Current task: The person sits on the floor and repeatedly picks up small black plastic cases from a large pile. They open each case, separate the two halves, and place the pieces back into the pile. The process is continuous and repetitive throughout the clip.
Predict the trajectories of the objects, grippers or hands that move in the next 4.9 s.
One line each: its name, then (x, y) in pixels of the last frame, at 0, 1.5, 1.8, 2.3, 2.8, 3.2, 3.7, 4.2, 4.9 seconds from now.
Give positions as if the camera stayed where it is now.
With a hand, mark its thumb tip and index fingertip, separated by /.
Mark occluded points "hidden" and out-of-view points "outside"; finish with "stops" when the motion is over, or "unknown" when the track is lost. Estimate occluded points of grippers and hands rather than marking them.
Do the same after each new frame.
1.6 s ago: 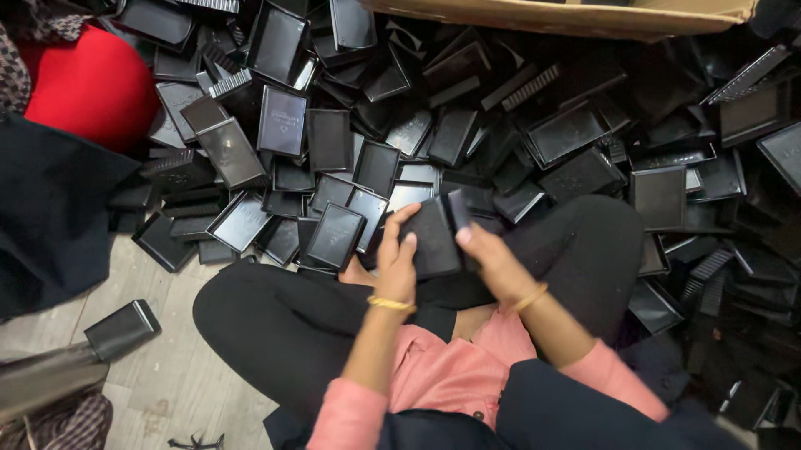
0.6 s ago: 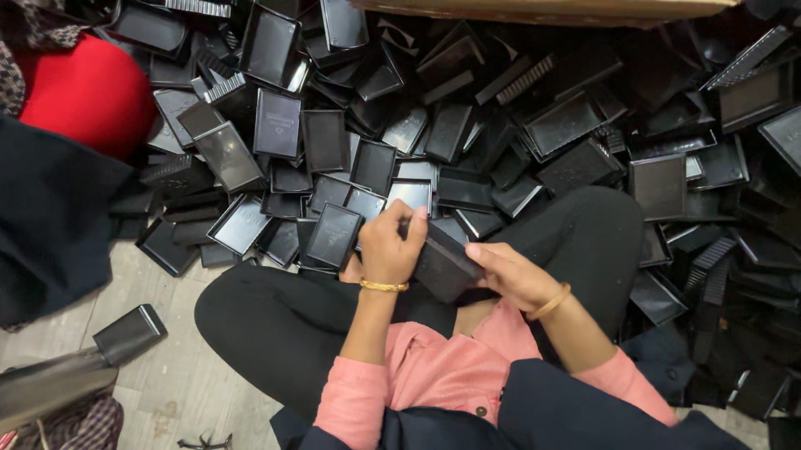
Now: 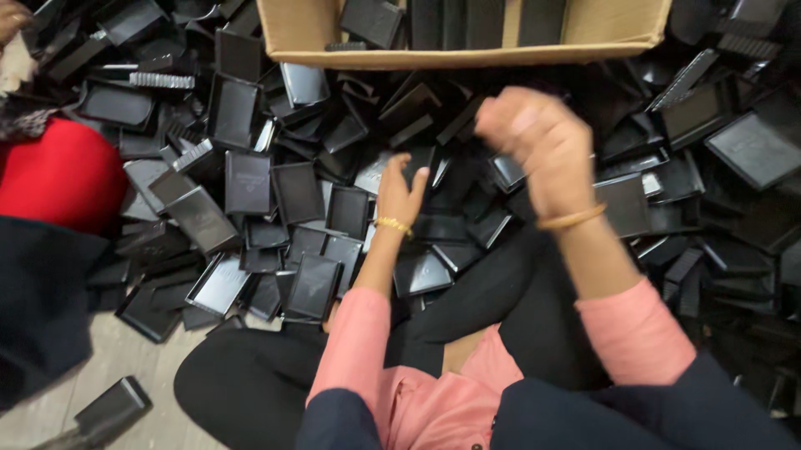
black ribbed plastic case: hidden (470, 287) (455, 280) hidden hidden hidden hidden hidden hidden
black plastic case half: hidden hidden hidden hidden (394, 242) (439, 263) (439, 279) (433, 283) (382, 197)
black plastic case half: hidden hidden hidden hidden (452, 200) (471, 230) (449, 275) (445, 282) (391, 195)
left hand: (423, 170)/(404, 154) (443, 230)/(453, 244) (412, 228)/(413, 247) (446, 184)/(433, 131) (381, 260)/(376, 215) (417, 240)/(429, 233) (417, 261)/(435, 251) (404, 263)/(436, 248) (305, 257)/(303, 265)
right hand: (518, 126)/(503, 117) (493, 291)/(468, 281) (469, 297)/(478, 277) (542, 182)/(557, 153) (473, 219)/(476, 189) (479, 256)/(486, 213) (447, 306)/(471, 243) (446, 321)/(456, 270) (397, 240)/(433, 232)

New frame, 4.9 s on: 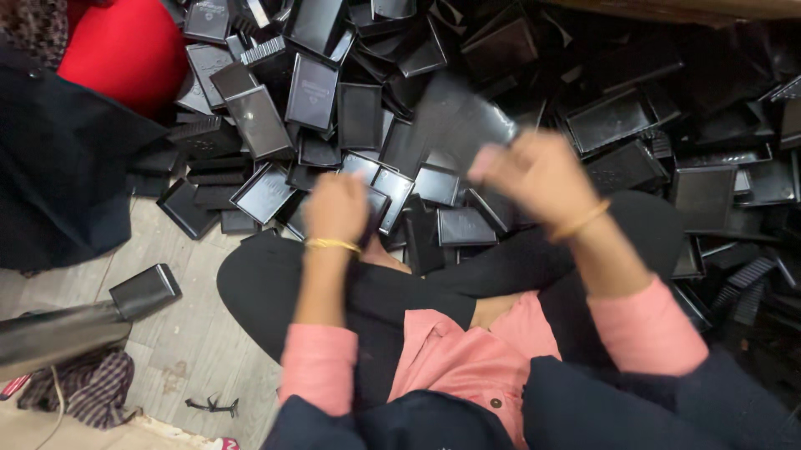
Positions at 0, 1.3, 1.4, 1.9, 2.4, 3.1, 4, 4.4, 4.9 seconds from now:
black ribbed plastic case: hidden (429, 209) (427, 214) (425, 240) hidden hidden hidden hidden hidden
black plastic case half: hidden hidden hidden hidden hidden (412, 226) (433, 225) (428, 219) (430, 229)
black plastic case half: hidden hidden hidden hidden hidden (452, 210) (440, 219) (443, 215) (439, 227)
left hand: (355, 177)/(348, 187) (401, 191)/(421, 167) (401, 193)/(423, 173) (388, 189)/(388, 209) (440, 207)/(423, 194) (374, 186)/(405, 168) (410, 192)/(433, 181) (399, 191)/(426, 181) (396, 188)/(428, 171)
right hand: (467, 170)/(502, 171) (426, 247)/(446, 201) (431, 247)/(445, 204) (441, 257)/(444, 235) (484, 162)/(493, 151) (445, 227)/(468, 181) (423, 230)/(451, 196) (434, 237)/(445, 189) (437, 247)/(447, 203)

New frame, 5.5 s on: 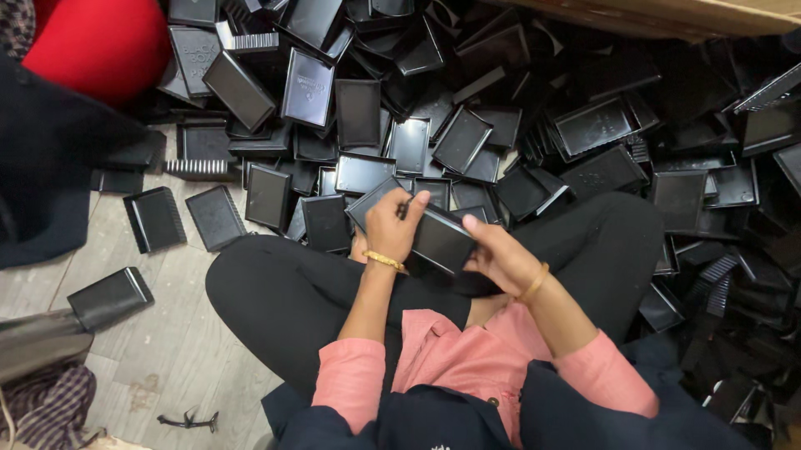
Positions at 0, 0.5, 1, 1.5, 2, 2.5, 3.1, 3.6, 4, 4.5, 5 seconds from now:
black plastic case half: hidden hidden (386, 219) (422, 253) (422, 229) (430, 252) hidden hidden hidden hidden hidden
black plastic case half: hidden hidden (444, 194) (447, 221) (430, 225) (436, 244) hidden hidden hidden hidden hidden
black plastic case half: hidden hidden hidden hidden hidden hidden hidden (352, 199) (413, 227) (413, 213) (426, 237)
black plastic case half: hidden hidden hidden hidden hidden hidden hidden (432, 184) (449, 219) (429, 206) (431, 230)
left hand: (424, 195)/(411, 206) (413, 211)/(397, 171) (379, 207)/(375, 178) (405, 207)/(430, 204) (397, 203)/(420, 183) (399, 192)/(391, 217) (358, 166)/(356, 160) (335, 196)/(321, 163) (390, 186)/(414, 174) (391, 182)/(416, 168) (406, 182)/(400, 197)
right hand: (458, 229)/(444, 232) (561, 73)/(537, 72) (458, 190)/(464, 170) (453, 255)/(449, 206) (428, 252)/(438, 216) (437, 261)/(438, 239) (404, 186)/(410, 192) (453, 204)/(464, 159) (473, 216)/(470, 177) (427, 233)/(442, 188) (451, 231)/(432, 226)

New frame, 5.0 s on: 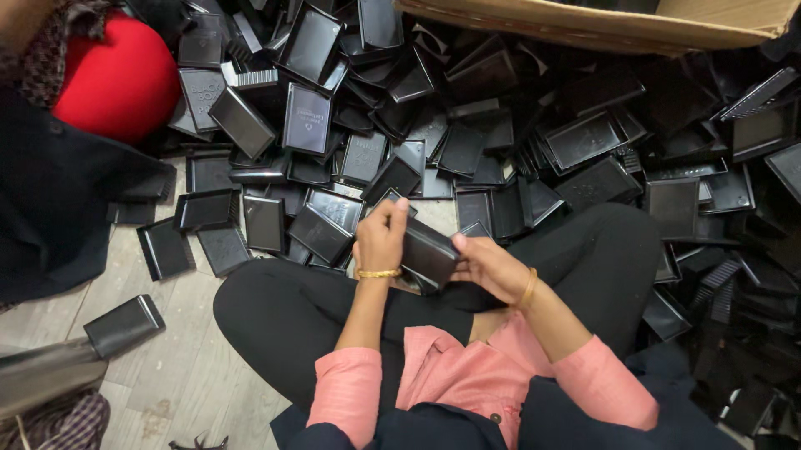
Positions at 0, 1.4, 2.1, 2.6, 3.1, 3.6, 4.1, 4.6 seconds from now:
black plastic case half: hidden (412, 244) (411, 243) (418, 257) (499, 91) hidden hidden hidden
black plastic case half: hidden (452, 248) (420, 241) (425, 251) (505, 87) hidden hidden hidden
black plastic case half: hidden hidden hidden hidden hidden hidden (375, 153) (422, 212)
black plastic case half: hidden hidden hidden hidden hidden hidden (475, 263) (443, 225)
left hand: (403, 203)/(398, 217) (383, 211)/(419, 201) (386, 215)/(415, 205) (391, 209)/(392, 226) (382, 162)/(378, 163) (380, 182)/(364, 154) (389, 188)/(367, 141) (412, 226)/(408, 190)
right hand: (449, 248)/(430, 243) (457, 233)/(460, 200) (412, 267)/(430, 222) (430, 266)/(425, 255) (535, 134)/(521, 132) (450, 211)/(456, 200) (491, 275)/(491, 247) (460, 243)/(463, 210)

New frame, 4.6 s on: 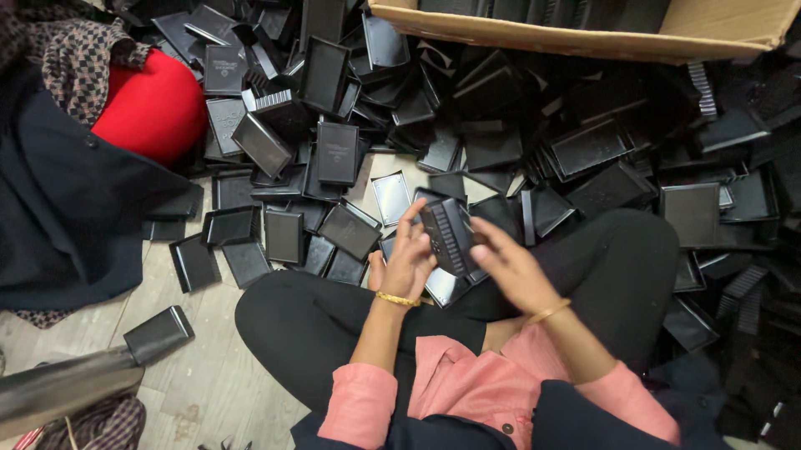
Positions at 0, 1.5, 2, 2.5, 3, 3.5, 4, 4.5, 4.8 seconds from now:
black plastic case half: (433, 225) (426, 257) hidden hidden hidden hidden hidden hidden hidden
black plastic case half: (454, 238) (434, 252) hidden hidden hidden hidden hidden hidden hidden
black plastic case half: hidden hidden hidden (422, 254) (412, 244) (425, 246) (430, 274) hidden hidden
black plastic case half: hidden hidden (447, 229) (455, 242) (429, 246) (433, 246) (435, 266) hidden hidden
left hand: (424, 239)/(420, 204) (383, 215)/(387, 223) (313, 185)/(311, 164) (415, 234)/(414, 228) (378, 217)/(405, 205) (395, 213)/(427, 211) (395, 218)/(406, 234) (381, 220)/(379, 214) (376, 231)/(373, 203)
right hand: (471, 255)/(474, 222) (447, 260)/(463, 253) (442, 253)/(449, 207) (441, 268)/(462, 216) (417, 283)/(437, 234) (426, 278)/(444, 235) (436, 286)/(444, 267) (420, 227)/(412, 174) (478, 218)/(485, 186)

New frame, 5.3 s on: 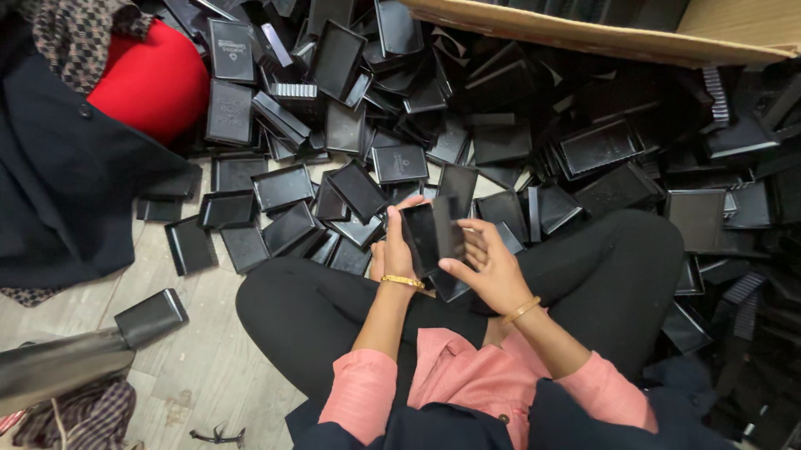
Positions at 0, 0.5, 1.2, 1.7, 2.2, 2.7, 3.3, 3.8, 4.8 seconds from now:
black plastic case half: (419, 238) (429, 265) hidden hidden hidden hidden hidden hidden hidden
black plastic case half: (448, 234) (435, 258) hidden hidden hidden hidden hidden hidden hidden
black plastic case half: hidden hidden hidden (379, 172) (414, 223) (414, 224) (419, 224) (418, 245) hidden
black plastic case half: (456, 191) (456, 191) (456, 191) (452, 193) (424, 229) (426, 223) (427, 223) (423, 246) hidden
black plastic case half: hidden hidden hidden hidden (447, 204) (447, 204) (447, 204) (447, 204) (480, 196)
left hand: (389, 211)/(419, 201) (394, 208)/(416, 228) (323, 167)/(319, 154) (375, 196)/(367, 171) (393, 202)/(404, 181) (389, 196)/(414, 186) (391, 201)/(420, 188) (371, 199)/(394, 217) (471, 215)/(463, 196)
right hand: (442, 269)/(458, 230) (456, 273)/(442, 259) (540, 131)/(523, 116) (438, 193)/(461, 158) (442, 252)/(452, 242) (421, 257)/(438, 219) (422, 261)/(434, 223) (433, 267)/(451, 243) (565, 201)/(582, 168)

